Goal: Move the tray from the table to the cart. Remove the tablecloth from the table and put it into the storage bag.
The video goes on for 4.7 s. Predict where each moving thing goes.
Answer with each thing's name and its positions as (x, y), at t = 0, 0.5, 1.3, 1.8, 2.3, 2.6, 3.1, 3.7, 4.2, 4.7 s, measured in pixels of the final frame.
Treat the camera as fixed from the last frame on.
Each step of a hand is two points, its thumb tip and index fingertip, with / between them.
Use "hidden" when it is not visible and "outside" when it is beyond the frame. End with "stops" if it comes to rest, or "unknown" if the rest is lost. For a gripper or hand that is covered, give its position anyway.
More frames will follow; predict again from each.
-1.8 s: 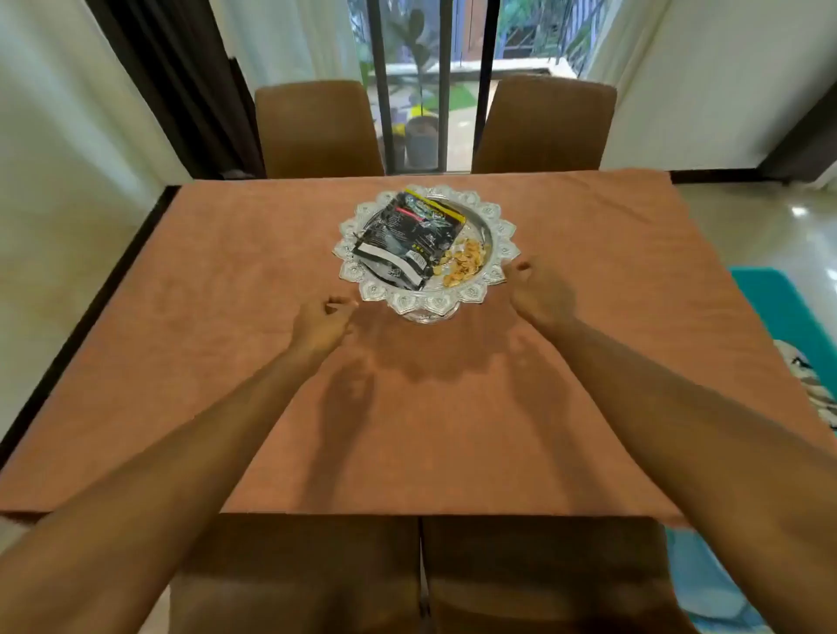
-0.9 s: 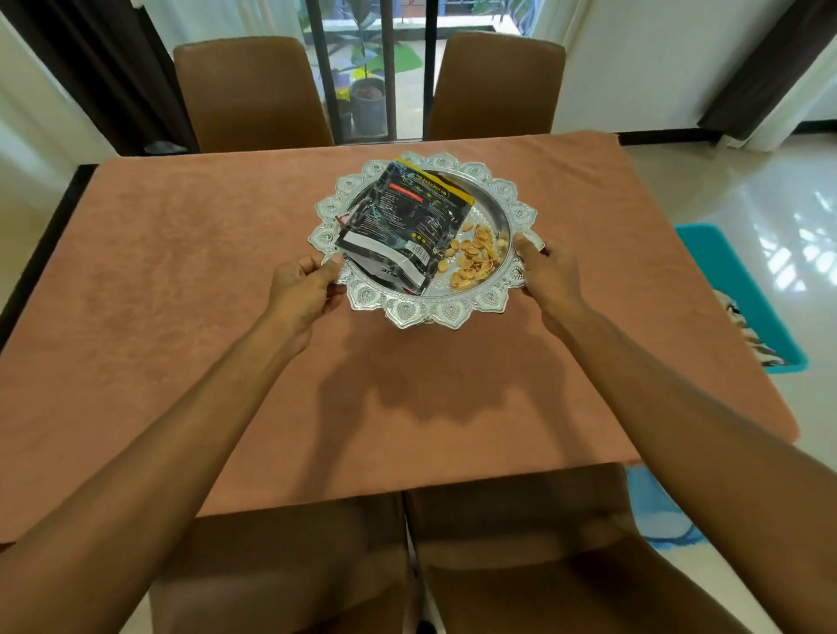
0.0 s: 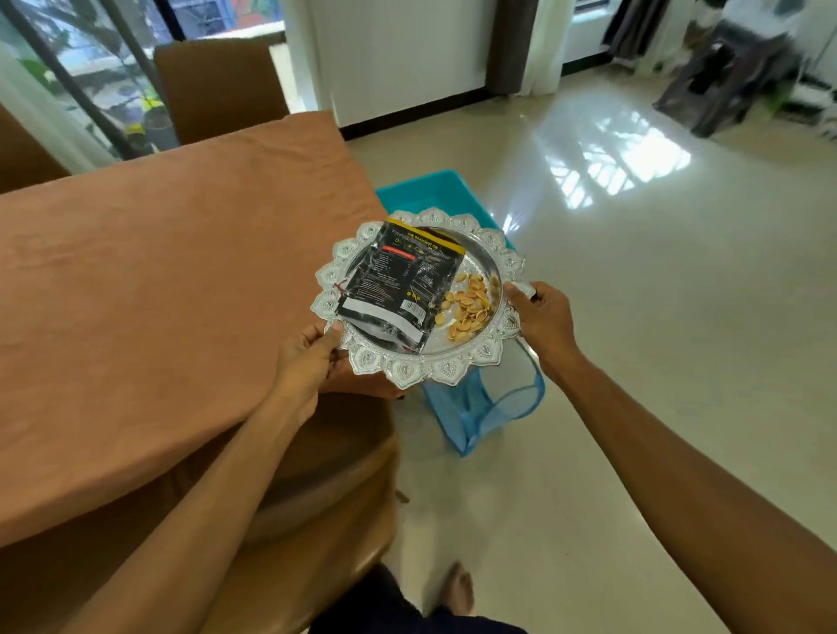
silver pedestal tray with snacks: (420, 295) (514, 239) (449, 168) (420, 188) (420, 183) stops
orange-brown tablecloth: (157, 301) (157, 301) (157, 301) (157, 301) (157, 301) (157, 301) (157, 301) (152, 322) (166, 306) (178, 312)
left hand: (342, 324)/(343, 331) (451, 256)/(455, 260) (419, 195)/(423, 195) (397, 216)/(392, 222) (409, 217)/(401, 219) (423, 223)/(423, 223) (452, 256)/(456, 248) (375, 397)/(376, 388) (229, 397)/(203, 393) (123, 386)/(109, 398)
right hand: (507, 284)/(508, 298) (587, 243)/(588, 264) (489, 152)/(492, 161) (452, 169)/(454, 176) (456, 172)/(462, 181) (464, 183)/(468, 187) (464, 229)/(463, 230) (378, 336)/(367, 321) (290, 347)/(292, 320) (262, 323)/(272, 291)

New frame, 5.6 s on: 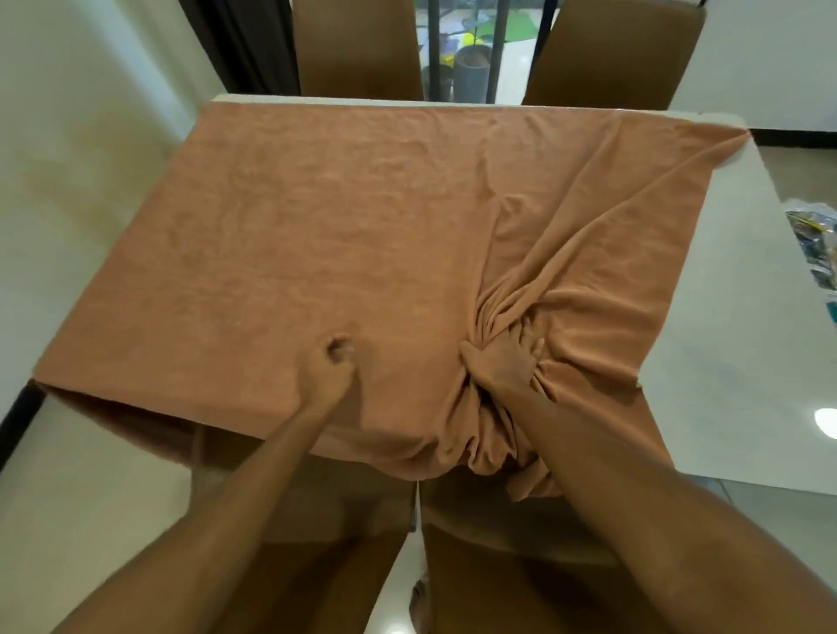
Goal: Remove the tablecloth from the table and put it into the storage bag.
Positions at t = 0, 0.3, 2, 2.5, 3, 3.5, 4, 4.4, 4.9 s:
orange-brown tablecloth: (405, 275) (400, 273) (410, 289) (474, 300) (454, 308) (467, 300) (455, 310) (444, 331) (458, 323)
left hand: (350, 351)/(348, 341) (237, 358)/(203, 359) (267, 306)/(261, 309) (478, 278)/(485, 281) (287, 332)/(270, 331) (460, 245)/(468, 245) (424, 268)/(441, 261) (422, 329)/(446, 256) (483, 256)/(461, 240)

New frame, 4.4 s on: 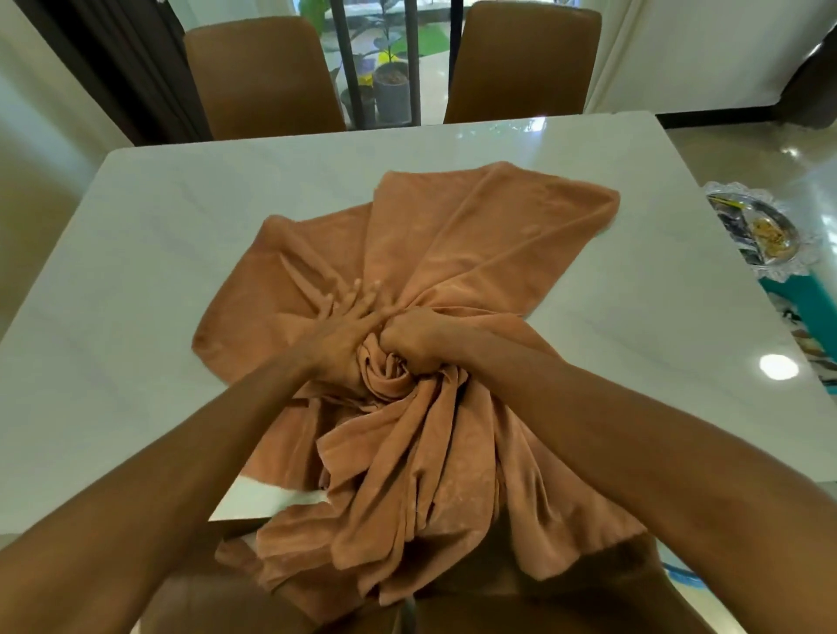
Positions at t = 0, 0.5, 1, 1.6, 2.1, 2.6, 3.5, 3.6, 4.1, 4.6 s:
orange-brown tablecloth: (412, 359) (412, 349) (385, 334) (390, 329) (396, 325) (402, 322) (405, 334) (407, 339) (433, 355) (443, 371)
left hand: (379, 391)/(393, 302) (430, 306)/(404, 289) (333, 314)/(332, 275) (331, 272)/(333, 267) unknown
right hand: (405, 359)/(397, 358) (374, 205)/(354, 175) (400, 384)/(450, 283) (503, 302)/(502, 285) unknown

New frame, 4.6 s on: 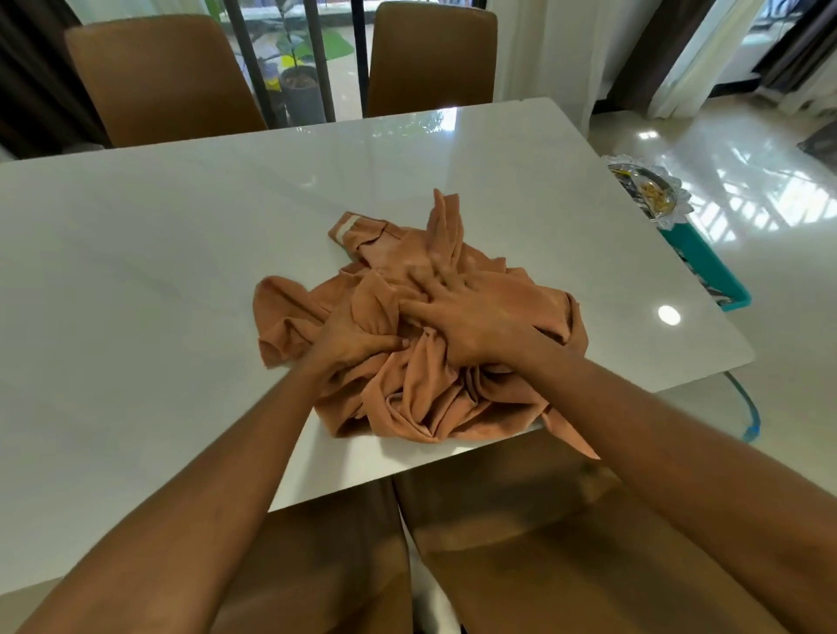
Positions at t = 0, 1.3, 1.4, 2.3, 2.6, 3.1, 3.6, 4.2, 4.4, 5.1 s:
orange-brown tablecloth: (425, 333) (636, 399) (688, 408) (677, 422) (670, 433) (696, 421) stops
left hand: (414, 340)/(374, 288) (684, 400)/(671, 364) (761, 417)/(735, 381) (662, 380)/(661, 386) (675, 385)/(666, 393) (651, 423)/(618, 409) (666, 430)/(658, 423) (695, 439)/(687, 435) (701, 430)/(698, 427) (766, 313)/(766, 308)
right hand: (435, 354)/(392, 301) (697, 364)/(672, 338) (746, 378)/(733, 348) (718, 367)/(702, 374) (698, 396)/(692, 403) (723, 398)/(714, 383) (756, 400)/(745, 401) (765, 405)/(760, 405) (777, 393)/(770, 393) (774, 303)/(769, 308)

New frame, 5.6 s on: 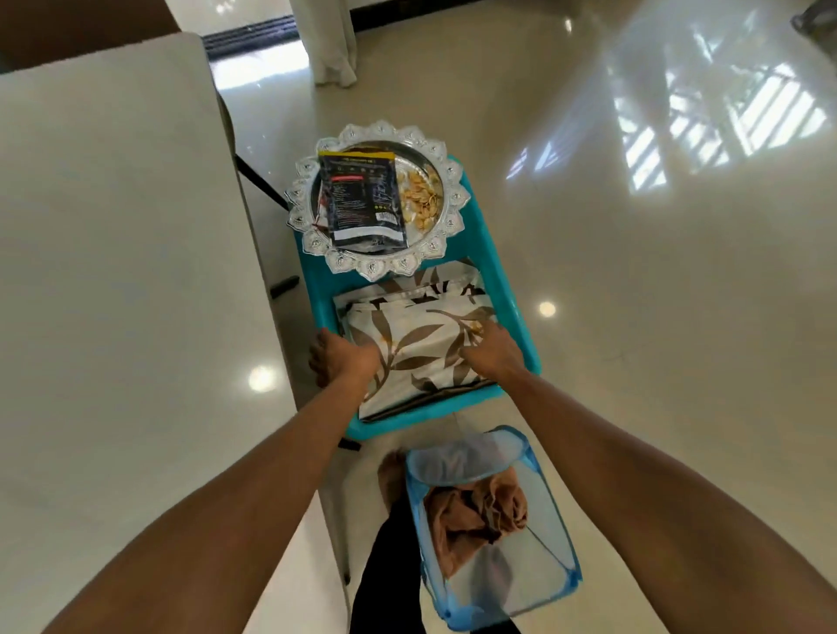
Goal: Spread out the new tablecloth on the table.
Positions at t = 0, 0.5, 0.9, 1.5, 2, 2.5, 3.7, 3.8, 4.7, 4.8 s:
leaf-patterned tablecloth: (418, 340) (415, 341) (410, 342) (447, 334) (435, 409) outside outside outside outside outside
left hand: (364, 342)/(328, 329) (350, 333)/(314, 324) (348, 334)/(314, 322) (375, 334)/(381, 320) (371, 451)/(404, 444) outside outside outside outside outside
right hand: (458, 347)/(473, 325) (450, 334)/(482, 323) (447, 343)/(477, 318) (460, 328)/(471, 308) (382, 435)/(405, 357) unknown

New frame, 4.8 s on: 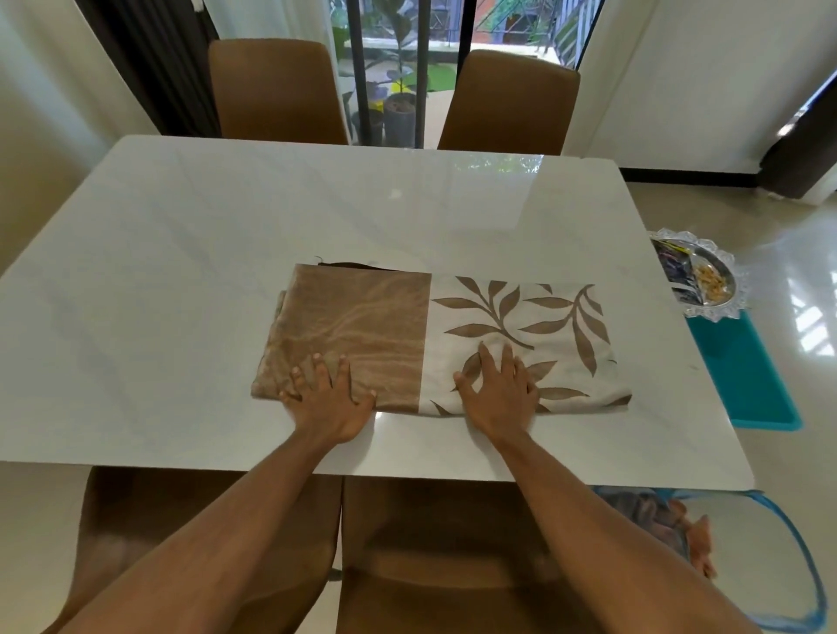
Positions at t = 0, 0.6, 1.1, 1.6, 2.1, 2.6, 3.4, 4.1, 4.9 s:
leaf-patterned tablecloth: (439, 340) (452, 313) (499, 291) (512, 296) (521, 287) (510, 294) (441, 307) (448, 312) (454, 316)
left hand: (374, 388)/(338, 354) (384, 323)/(349, 278) (495, 284)/(487, 276) (599, 422)/(584, 391) (535, 344)/(542, 348) (476, 342)/(486, 326) (313, 432)/(292, 415) (427, 407)/(420, 368) (561, 437)/(559, 420)
right hand: (458, 374)/(482, 346) (484, 340)/(490, 307) (492, 315)/(518, 303) (619, 376)/(614, 363) (604, 379)/(603, 370) (565, 380)/(556, 361) (468, 365)/(484, 340) (492, 382)/(508, 354) (598, 418)/(590, 408)

